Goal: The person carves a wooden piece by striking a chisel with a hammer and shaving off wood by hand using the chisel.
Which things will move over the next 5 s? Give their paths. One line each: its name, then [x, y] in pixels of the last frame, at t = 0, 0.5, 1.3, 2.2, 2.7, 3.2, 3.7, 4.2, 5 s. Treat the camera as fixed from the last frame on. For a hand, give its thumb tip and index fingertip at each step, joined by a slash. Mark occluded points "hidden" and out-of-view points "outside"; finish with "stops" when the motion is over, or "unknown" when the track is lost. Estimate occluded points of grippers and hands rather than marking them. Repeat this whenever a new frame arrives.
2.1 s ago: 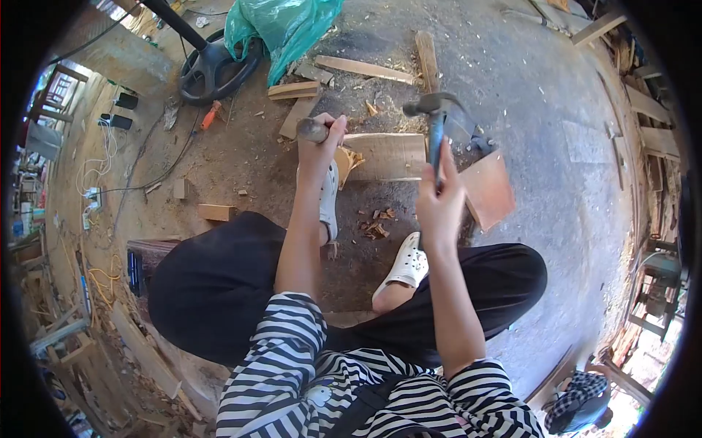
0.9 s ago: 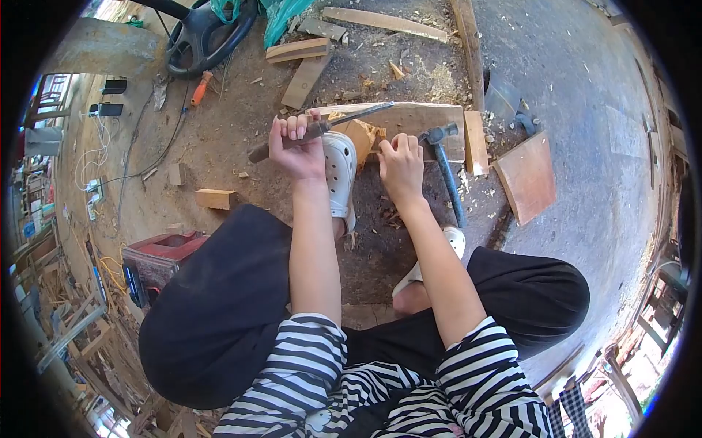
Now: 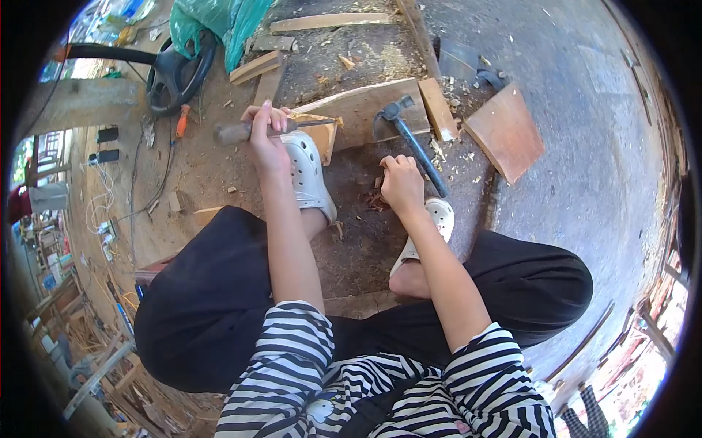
claw hammer with blue handle: [412, 142] [412, 142] [412, 142] [410, 139] [412, 142] [423, 103] [373, 132] outside [307, 49]
chisel with wooden handle: [274, 127] [303, 113] [305, 109] [301, 107] [306, 108] [322, 96] [299, 96] [282, 104] [301, 97]
left hand: [266, 104]/[266, 121] [311, 82]/[312, 96] [317, 79]/[316, 96] [315, 76]/[317, 98] [320, 78]/[322, 97] [338, 75]/[337, 93] [326, 83]/[323, 94] [297, 83]/[299, 101] [316, 81]/[314, 96]
right hand: [388, 173]/[385, 165] [389, 182]/[393, 176] [391, 170]/[393, 165] [418, 161]/[426, 149] [418, 165]/[426, 162] [422, 131]/[431, 144] [400, 177]/[418, 188] [395, 96]/[405, 145] [316, 147]/[364, 152]

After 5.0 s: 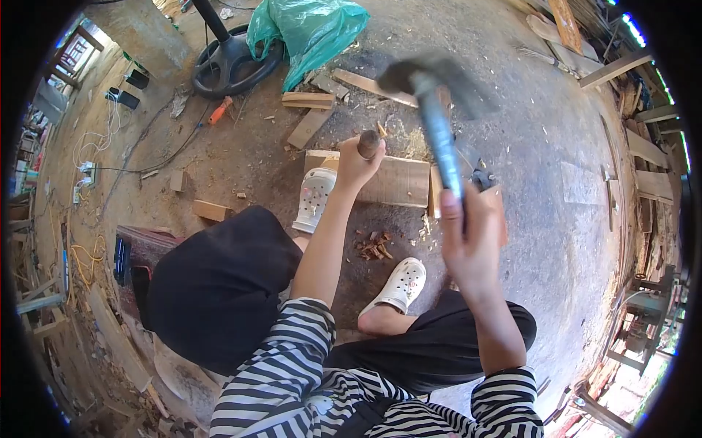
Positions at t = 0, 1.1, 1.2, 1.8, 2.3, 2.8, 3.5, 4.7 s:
claw hammer with blue handle: [441, 142] [459, 164] [417, 175] [443, 141] [473, 141] [488, 169] [498, 175] [435, 169]
chisel with wooden handle: [366, 149] [369, 151] [366, 150] [368, 150] [369, 151] [350, 157] [358, 150] [373, 148]
left hand: [383, 143]/[375, 153] [388, 149]/[379, 155] [387, 152]/[376, 159] [384, 150]/[376, 140] [384, 150]/[375, 146] [372, 152]/[360, 152] [375, 142]/[364, 140] [387, 145]/[380, 145]
right hand: [441, 194]/[446, 204] [442, 203]/[444, 206] [421, 207]/[428, 213] [442, 194]/[451, 196] [466, 191]/[467, 191] [475, 212]/[472, 213] [492, 206]/[478, 220] [441, 205]/[448, 204]

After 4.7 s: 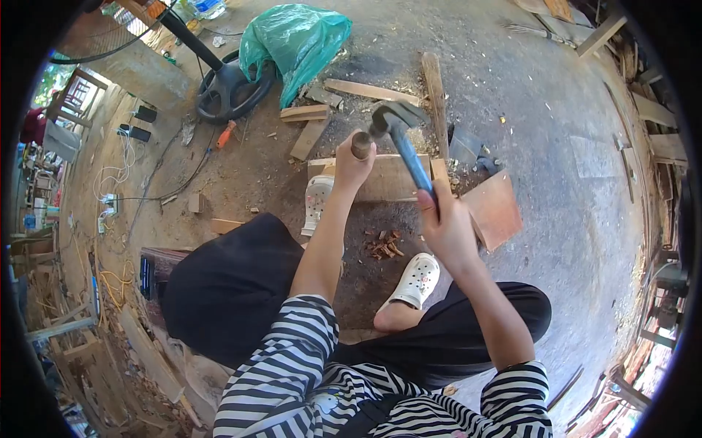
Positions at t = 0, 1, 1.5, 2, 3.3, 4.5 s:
claw hammer with blue handle: [411, 160] [403, 142] [421, 120] [433, 115] [426, 113] [390, 138]
right hand: [420, 194]/[430, 193] [418, 184]/[427, 195] [433, 165]/[440, 169] [434, 174]/[434, 172] [430, 162]/[432, 168] [406, 170]/[416, 175]

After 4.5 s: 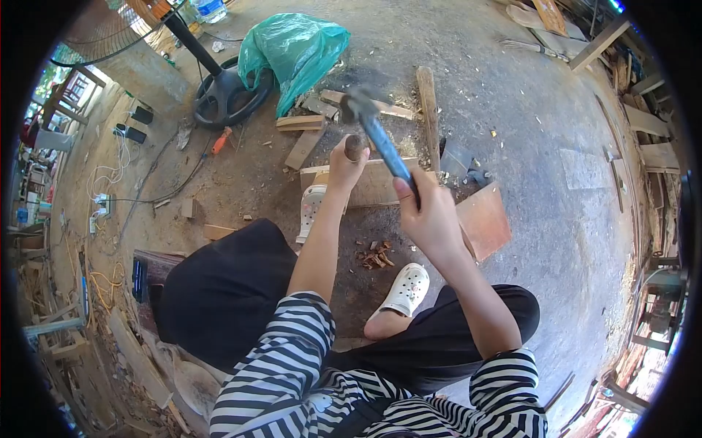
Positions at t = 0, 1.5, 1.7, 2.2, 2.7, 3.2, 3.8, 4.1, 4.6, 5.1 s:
claw hammer with blue handle: [387, 151] [420, 133] [385, 164] [454, 129] [396, 138] [431, 161] [397, 199] stops
chisel with wooden handle: [353, 152] [356, 152] [356, 148] [347, 158] [349, 158] [305, 177] [307, 195] [302, 197] [300, 203] [300, 205]
left hand: [367, 150]/[361, 146] [368, 149]/[361, 146] [368, 149]/[362, 145] [364, 152]/[355, 153] [363, 153]/[355, 152] [297, 162]/[294, 168] [276, 195]/[285, 199] [280, 195]/[289, 197] stops
right hand: [401, 181]/[410, 186] [411, 178]/[417, 184] [394, 194]/[406, 203] [452, 167]/[447, 190] [400, 180]/[411, 193] [426, 168]/[421, 182] [496, 58]/[488, 44] [665, 153]/[653, 112] unknown

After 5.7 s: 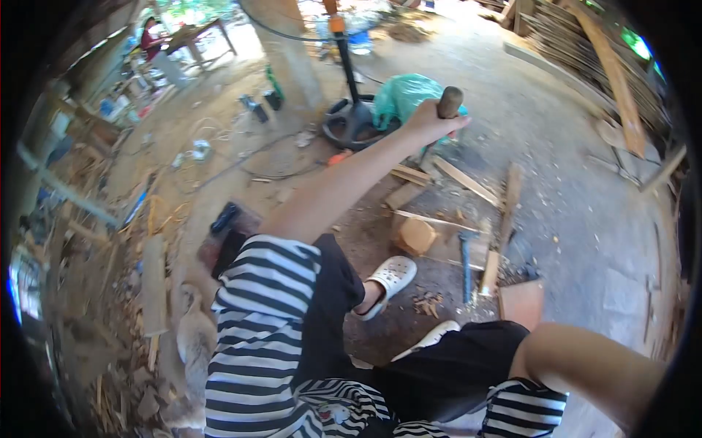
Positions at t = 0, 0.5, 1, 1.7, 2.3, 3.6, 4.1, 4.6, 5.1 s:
chisel with wooden handle: [449, 109] [467, 179] [451, 234] [474, 233] [463, 223] [464, 206] [459, 209] [463, 208] [469, 200]
left hand: [469, 121]/[455, 128] [475, 188]/[471, 187] [445, 243]/[448, 226] [426, 247]/[415, 212] stops
right hand: [562, 153]/[550, 121] [476, 176]/[489, 157] [465, 231]/[465, 229] [470, 226]/[469, 226] [455, 217]/[455, 220] [464, 196]/[464, 202] [453, 200]/[456, 208] [456, 198]/[459, 204] [472, 188]/[473, 197]

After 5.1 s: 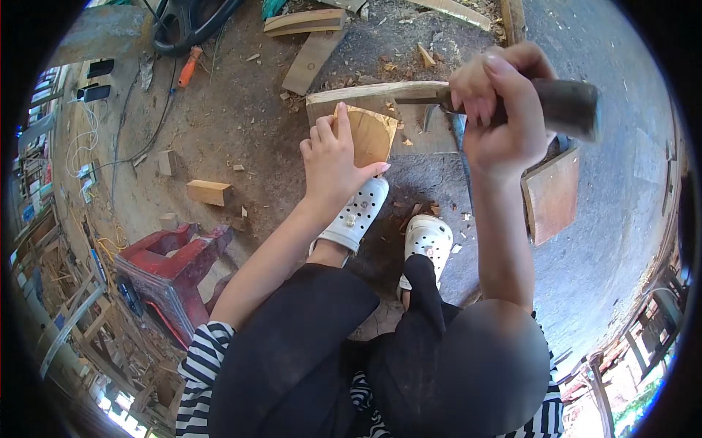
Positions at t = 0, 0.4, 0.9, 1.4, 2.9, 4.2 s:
claw hammer with blue handle: [462, 153] [462, 153] [462, 153] [462, 153] [462, 153] [549, 271]
chisel with wooden handle: [483, 102] [480, 99] [454, 107] [445, 110] [451, 107] [416, 119]
left hand: [382, 169]/[338, 106] [382, 168]/[339, 107] [381, 168]/[339, 107] [381, 168]/[339, 107] [487, 142]/[485, 112] [463, 131]/[439, 135]
right hand: [492, 59]/[495, 83] [492, 57]/[496, 77] [430, 74]/[438, 89] [432, 77]/[441, 91] [416, 111]/[426, 96] [526, 307]/[527, 290]

